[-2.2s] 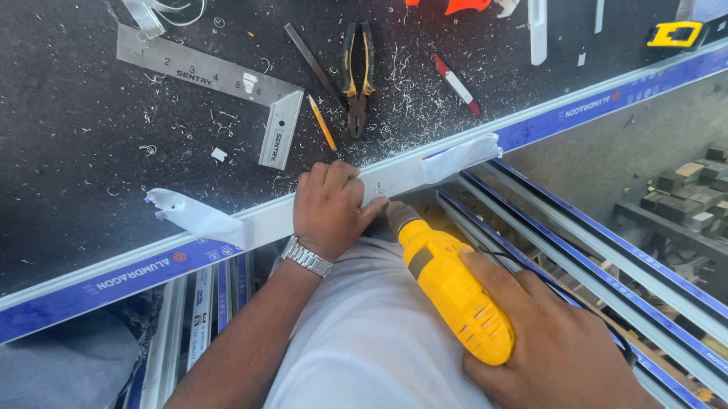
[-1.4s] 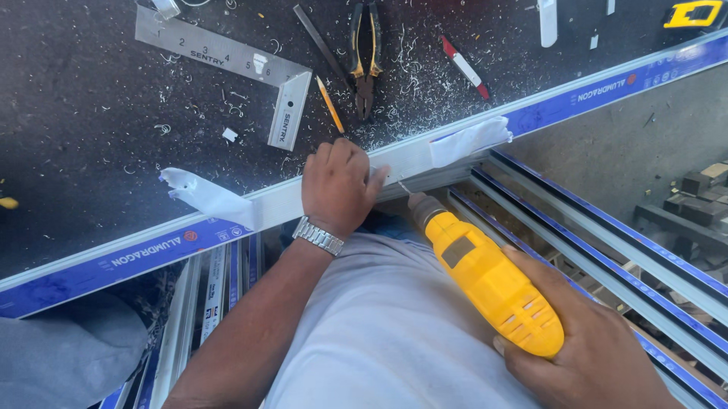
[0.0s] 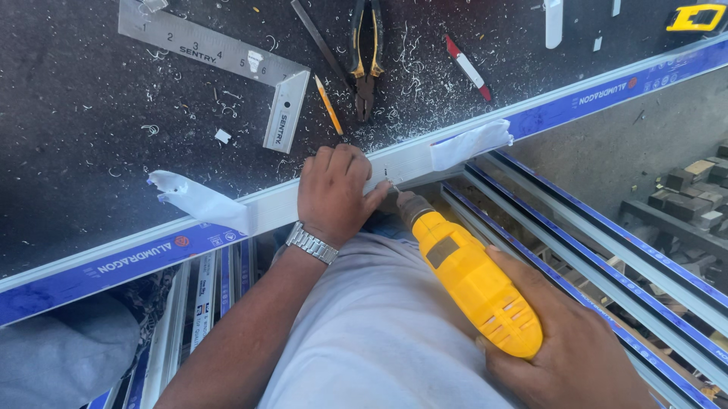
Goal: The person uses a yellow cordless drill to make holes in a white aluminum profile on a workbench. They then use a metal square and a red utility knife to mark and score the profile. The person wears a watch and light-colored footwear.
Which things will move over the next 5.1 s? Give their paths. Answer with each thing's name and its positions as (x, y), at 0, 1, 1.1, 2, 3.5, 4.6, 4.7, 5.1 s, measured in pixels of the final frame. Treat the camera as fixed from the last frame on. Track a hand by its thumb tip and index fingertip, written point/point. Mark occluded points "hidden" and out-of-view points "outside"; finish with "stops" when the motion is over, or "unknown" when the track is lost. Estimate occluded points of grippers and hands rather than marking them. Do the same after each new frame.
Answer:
yellow power drill: (473, 278) (470, 277) (471, 278) (470, 277) (448, 256) (466, 264) stops
right hand: (490, 347)/(498, 249) (482, 348)/(494, 243) (486, 349)/(501, 251) (487, 352)/(495, 245) (482, 341)/(483, 231) (489, 338)/(491, 235) (485, 337)/(490, 233) (480, 341)/(493, 243)

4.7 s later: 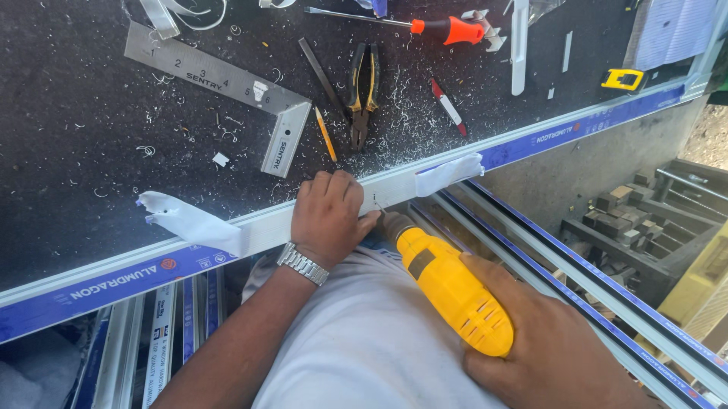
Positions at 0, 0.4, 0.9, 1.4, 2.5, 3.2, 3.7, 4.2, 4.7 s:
yellow power drill: (452, 285) (449, 287) (449, 287) (448, 289) (435, 279) (478, 306) (457, 303) stops
left hand: (375, 217)/(358, 190) (376, 217)/(357, 191) (376, 218)/(357, 192) (376, 217)/(358, 193) (376, 218)/(359, 193) (367, 188)/(354, 183) (377, 220)/(359, 193) (375, 214)/(355, 195) (373, 214)/(357, 197)
right hand: (472, 352)/(473, 258) (467, 356)/(474, 266) (467, 357)/(474, 265) (465, 353)/(470, 265) (449, 337)/(455, 255) (478, 369)/(498, 284) (462, 369)/(475, 285) (463, 368)/(475, 281) (466, 366)/(475, 278)

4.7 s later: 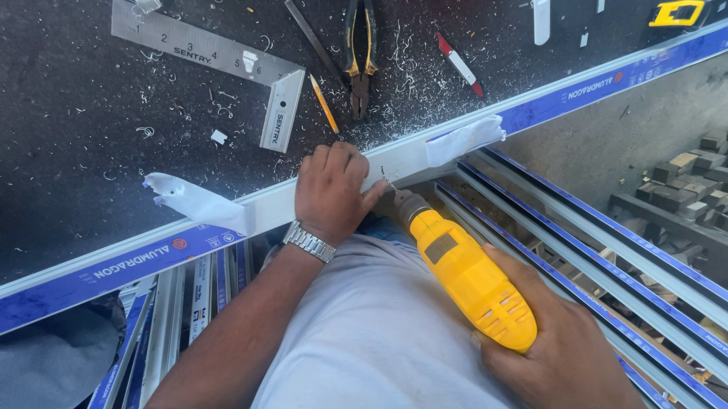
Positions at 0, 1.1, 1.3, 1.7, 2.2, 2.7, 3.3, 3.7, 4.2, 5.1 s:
yellow power drill: (469, 275) (468, 274) (468, 274) (468, 259) (462, 254) (452, 260) (452, 264) (453, 263) (440, 250) (501, 270)
left hand: (381, 188)/(362, 170) (382, 186)/(362, 169) (382, 186)/(362, 167) (384, 190)/(363, 168) (383, 193)/(364, 167) (384, 192)/(364, 164) (385, 192)/(364, 165) (384, 192)/(363, 163) (387, 193)/(368, 168) (366, 173)/(367, 147)
right hand: (483, 344)/(494, 250) (486, 343)/(492, 252) (488, 347)/(494, 253) (487, 324)/(493, 227) (483, 327)/(488, 226) (466, 329)/(478, 232) (474, 335)/(483, 239) (470, 330)/(478, 232) (456, 308)/(466, 222) (505, 338)/(524, 255)

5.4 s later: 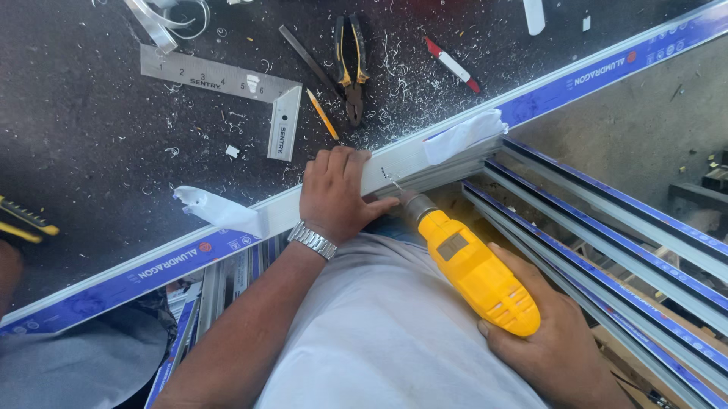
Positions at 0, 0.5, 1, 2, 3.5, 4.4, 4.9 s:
yellow power drill: (474, 267) (468, 268) (460, 266) (456, 258) (450, 242) (449, 231) (447, 230)
left hand: (393, 202)/(366, 152) (385, 200)/(364, 154) (380, 194)/(366, 153) stops
right hand: (482, 331)/(497, 252) (474, 329)/(487, 249) (467, 319)/(478, 254) (454, 316)/(476, 243) (454, 295)/(477, 226) (450, 282)/(476, 211) (445, 281)/(467, 210)

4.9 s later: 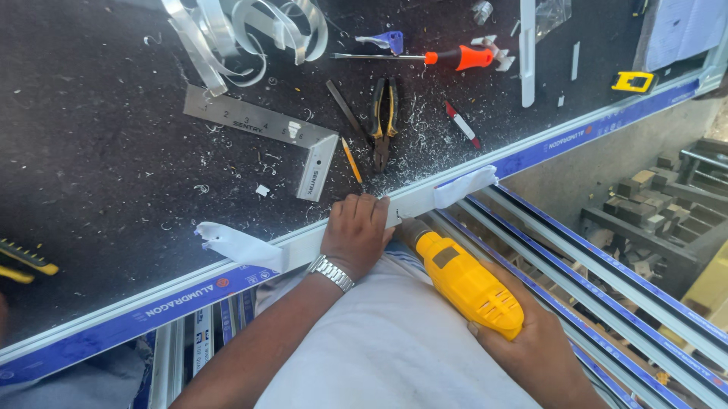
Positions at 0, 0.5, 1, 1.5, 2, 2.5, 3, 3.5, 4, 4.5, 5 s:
yellow power drill: (466, 278) (465, 282) (469, 276) (474, 276) (475, 279) (472, 278) (473, 285) (471, 288) (500, 308) (578, 299) (522, 206)
white aluminum profile with blue film: (398, 206) (398, 206) (399, 205) (400, 207) (399, 204) (398, 204) (399, 201) (397, 202) (395, 199) (378, 192) (378, 192)
left hand: (392, 232)/(385, 198) (393, 232)/(387, 198) (392, 232)/(386, 198) (392, 233)/(387, 199) (392, 233)/(386, 199) (391, 233)/(386, 198) (393, 233)/(388, 198) (391, 232)/(387, 197) (396, 233)/(389, 198) (363, 195)/(371, 183) outside/(477, 390)
right hand: (468, 324)/(482, 261) (468, 330)/(491, 269) (474, 323)/(496, 265) (479, 321)/(502, 266) (479, 325)/(502, 265) (477, 326)/(496, 263) (475, 332)/(497, 273) (474, 335)/(495, 272) (514, 364)/(525, 300) (586, 354)/(604, 294) (565, 245)/(525, 189)

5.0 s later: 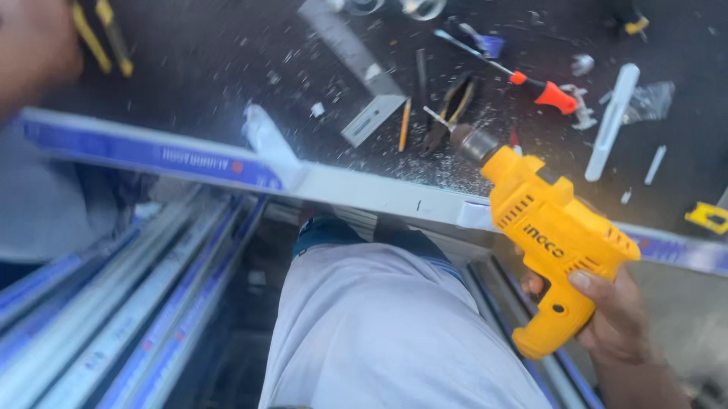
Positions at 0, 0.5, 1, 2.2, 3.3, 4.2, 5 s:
yellow power drill: (548, 227) (420, 249) (390, 253) (463, 221) (425, 256) stops
white aluminum profile with blue film: (419, 202) (419, 202) (419, 202) (443, 197) (427, 171) stops
left hand: (400, 364)/(421, 309) (336, 237)/(373, 226) (342, 227)/(382, 220) (330, 207)/(281, 153) (333, 199)/(284, 154) (332, 199)/(283, 158) (312, 189)/(280, 160)
right hand: (579, 279)/(557, 218) (463, 316)/(462, 230) (411, 320)/(402, 220) (474, 278)/(475, 199) (447, 320)/(433, 216) (451, 323)/(432, 219) (446, 320)/(433, 218)

